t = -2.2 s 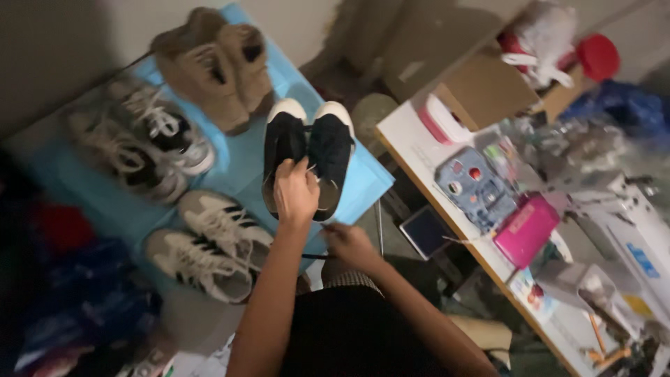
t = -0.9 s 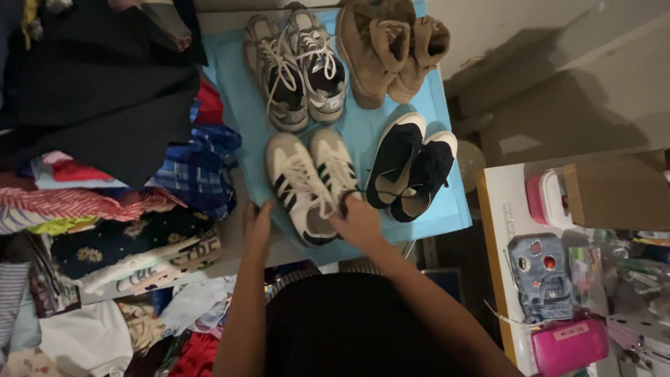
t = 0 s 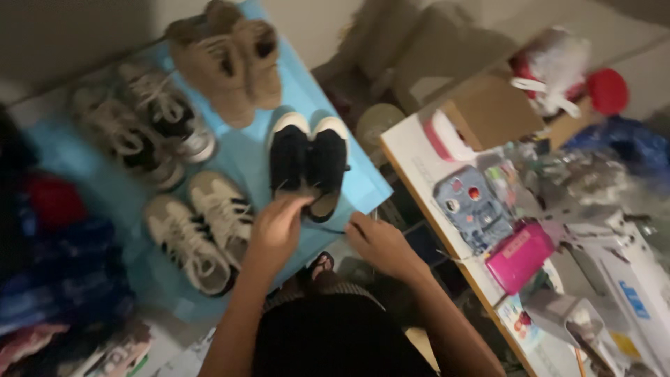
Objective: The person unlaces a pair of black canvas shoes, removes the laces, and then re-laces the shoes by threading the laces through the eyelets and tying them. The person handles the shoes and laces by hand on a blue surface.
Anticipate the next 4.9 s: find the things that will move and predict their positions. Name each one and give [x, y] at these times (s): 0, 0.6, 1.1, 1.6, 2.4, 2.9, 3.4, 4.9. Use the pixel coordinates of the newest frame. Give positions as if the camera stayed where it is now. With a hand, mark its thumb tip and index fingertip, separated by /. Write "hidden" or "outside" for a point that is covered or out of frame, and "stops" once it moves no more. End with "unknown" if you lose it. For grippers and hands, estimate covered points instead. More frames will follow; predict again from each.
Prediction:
black canvas shoe with white toe cap: [288, 157] [288, 157] [283, 156] [271, 175] [258, 155] [258, 155] [258, 155] [274, 161]
black shoelace: [327, 228] [379, 177] [352, 110] [318, 112] [287, 103] [238, 82] [259, 71] [293, 98]
left hand: [294, 213]/[304, 200] [289, 117]/[287, 116] [285, 126]/[289, 116] [285, 127]/[281, 123] [260, 88]/[265, 93] outside/[247, 16] outside [276, 142]/[262, 131]
right hand: [344, 227]/[350, 228] [448, 209]/[444, 217] [383, 99]/[376, 105] [349, 104]/[351, 97] [361, 191]/[358, 191] [344, 187]/[349, 195] outside [254, 115]/[256, 114]

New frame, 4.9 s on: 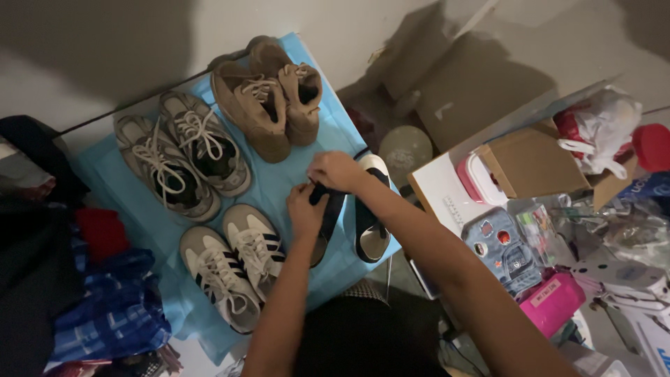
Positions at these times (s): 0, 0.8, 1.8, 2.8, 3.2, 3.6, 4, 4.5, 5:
black canvas shoe with white toe cap: [326, 218] [343, 259] [343, 259] [335, 200] stops
black shoelace: [351, 159] [344, 151] [375, 134] [296, 152] [300, 152] stops
left hand: [327, 196]/[313, 184] [399, 45]/[404, 67] outside/[491, 27] [334, 188]/[324, 177] [321, 180]/[322, 170] [320, 182]/[323, 172] [323, 180]/[324, 173] [261, 159]/[263, 159] [325, 185]/[327, 177]
right hand: [311, 176]/[312, 174] [470, 82]/[455, 69] outside/[546, 4] [353, 187]/[353, 184] [337, 184]/[346, 179] [335, 184]/[344, 180] [333, 182]/[344, 182] [335, 204]/[342, 211] [332, 205]/[338, 211]

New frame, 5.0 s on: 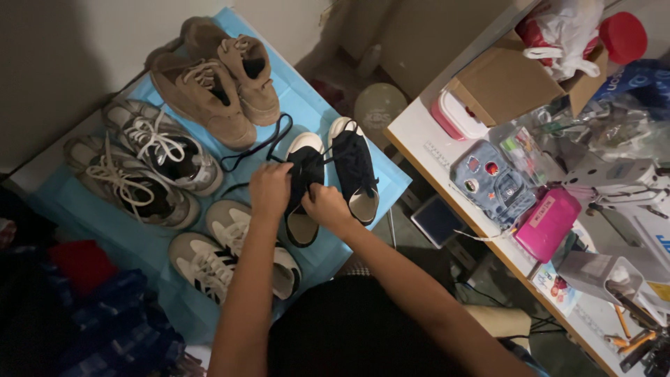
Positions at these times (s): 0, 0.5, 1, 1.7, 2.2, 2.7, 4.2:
black canvas shoe with white toe cap: [304, 186] [302, 188] [300, 189] [295, 209] [295, 209] [295, 209] [306, 181]
black shoelace: [262, 147] [258, 152] [256, 155] [237, 169] [313, 151] [325, 170] [241, 178]
left hand: [290, 173]/[291, 165] [155, 153]/[151, 150] [200, 227]/[186, 210] [303, 148]/[301, 150] [315, 112]/[316, 121] [272, 165]/[264, 147] [307, 165]/[304, 167]
right hand: [304, 192]/[312, 196] [303, 193]/[312, 199] [302, 194]/[312, 200] [315, 170]/[324, 142] [322, 136]/[313, 141] [348, 178]/[339, 171] [321, 175]/[320, 167]

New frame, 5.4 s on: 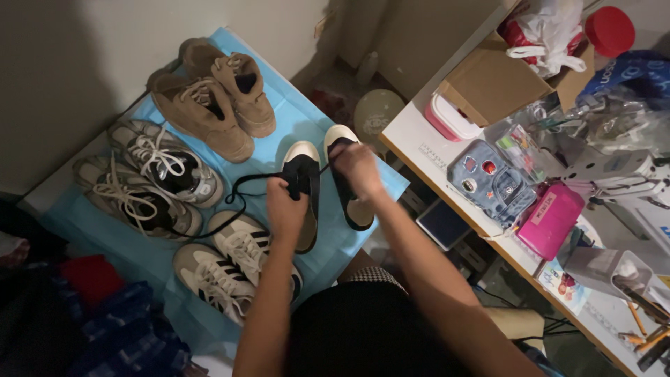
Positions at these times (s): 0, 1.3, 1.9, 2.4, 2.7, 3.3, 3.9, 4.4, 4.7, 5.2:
black shoelace: [246, 186] [245, 192] [285, 179] [312, 180] [311, 183] [237, 204] [239, 204] [241, 201] [245, 191] [240, 201]
left hand: [303, 189]/[284, 183] [274, 183]/[268, 164] [267, 181]/[266, 179] [262, 185]/[261, 183] [271, 181]/[260, 179] [283, 191]/[282, 186] [284, 191]/[284, 186] [284, 192]/[284, 189] [226, 188]/[222, 182] [286, 199]/[287, 186]
right hand: [346, 163]/[341, 163] [377, 165]/[382, 162] [385, 176]/[388, 174] [438, 180]/[441, 179] [434, 169]/[431, 158] [300, 186]/[300, 180] [291, 190]/[299, 186] [300, 209]/[308, 198] [314, 212]/[321, 208] [314, 210]/[319, 207]

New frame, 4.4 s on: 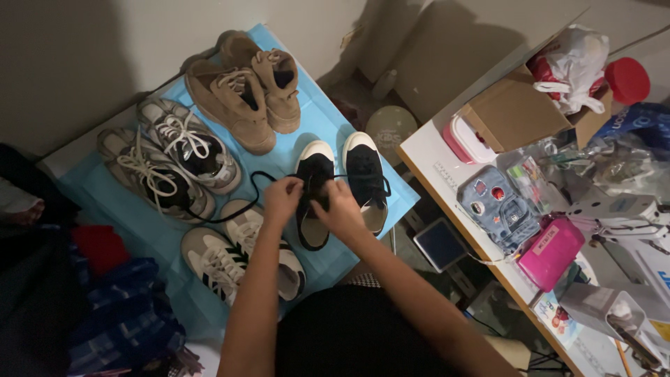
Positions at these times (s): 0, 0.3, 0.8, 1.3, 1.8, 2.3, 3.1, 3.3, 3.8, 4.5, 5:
black canvas shoe with white toe cap: [313, 195] [315, 197] [316, 197] [316, 196] [317, 197] [315, 199] [322, 219] [322, 219] [322, 219] [322, 219] [317, 192]
black shoelace: [256, 188] [263, 179] [258, 188] [259, 182] [249, 196] [239, 194] [308, 157] [314, 146] [295, 135] [288, 170] [286, 170]
left hand: [300, 185]/[299, 182] [246, 172]/[242, 167] [303, 191]/[306, 179] [216, 162]/[212, 157] [302, 191]/[304, 179] [287, 184]/[285, 177] [293, 107]/[298, 125] [315, 108]/[333, 107] [282, 115]/[274, 93] [309, 181]/[308, 173] [318, 185]/[315, 181]
right hand: [316, 202]/[325, 193] [329, 208]/[335, 205] [328, 205]/[333, 204] [330, 208]/[336, 205] [329, 207]/[336, 205] [329, 207]/[335, 205] [327, 187]/[328, 184] [317, 165]/[320, 146] [316, 169]/[305, 159] [323, 200]/[330, 176] [329, 191]/[327, 181]

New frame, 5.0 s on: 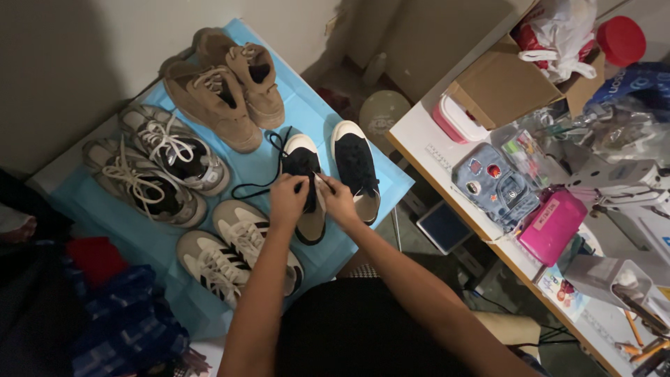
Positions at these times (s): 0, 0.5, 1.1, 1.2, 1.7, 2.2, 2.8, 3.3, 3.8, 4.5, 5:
black canvas shoe with white toe cap: [305, 188] [305, 189] [304, 190] [304, 190] [302, 185] [303, 191] [303, 191] [303, 191] [303, 189] [313, 168] [312, 168]
black shoelace: [274, 168] [274, 168] [274, 164] [275, 164] [274, 160] [299, 174] [288, 175] [301, 178] [288, 182] [290, 166] [288, 162]
left hand: [308, 180]/[305, 177] [309, 177]/[308, 175] [307, 186]/[296, 176] [303, 186]/[288, 178] [291, 178]/[281, 174] [277, 183]/[274, 184] [289, 186]/[286, 183] [284, 181]/[282, 181] [308, 198]/[292, 185] [296, 167]/[295, 162] [296, 165]/[295, 161]
right hand: [320, 185]/[318, 176] [322, 186]/[319, 178] [326, 170]/[327, 173] [337, 166]/[336, 168] [324, 179]/[327, 174] [370, 163]/[373, 160] [327, 179]/[330, 177] [374, 177]/[377, 177] [367, 161]/[359, 145] [317, 168]/[319, 164] [307, 166]/[307, 161]

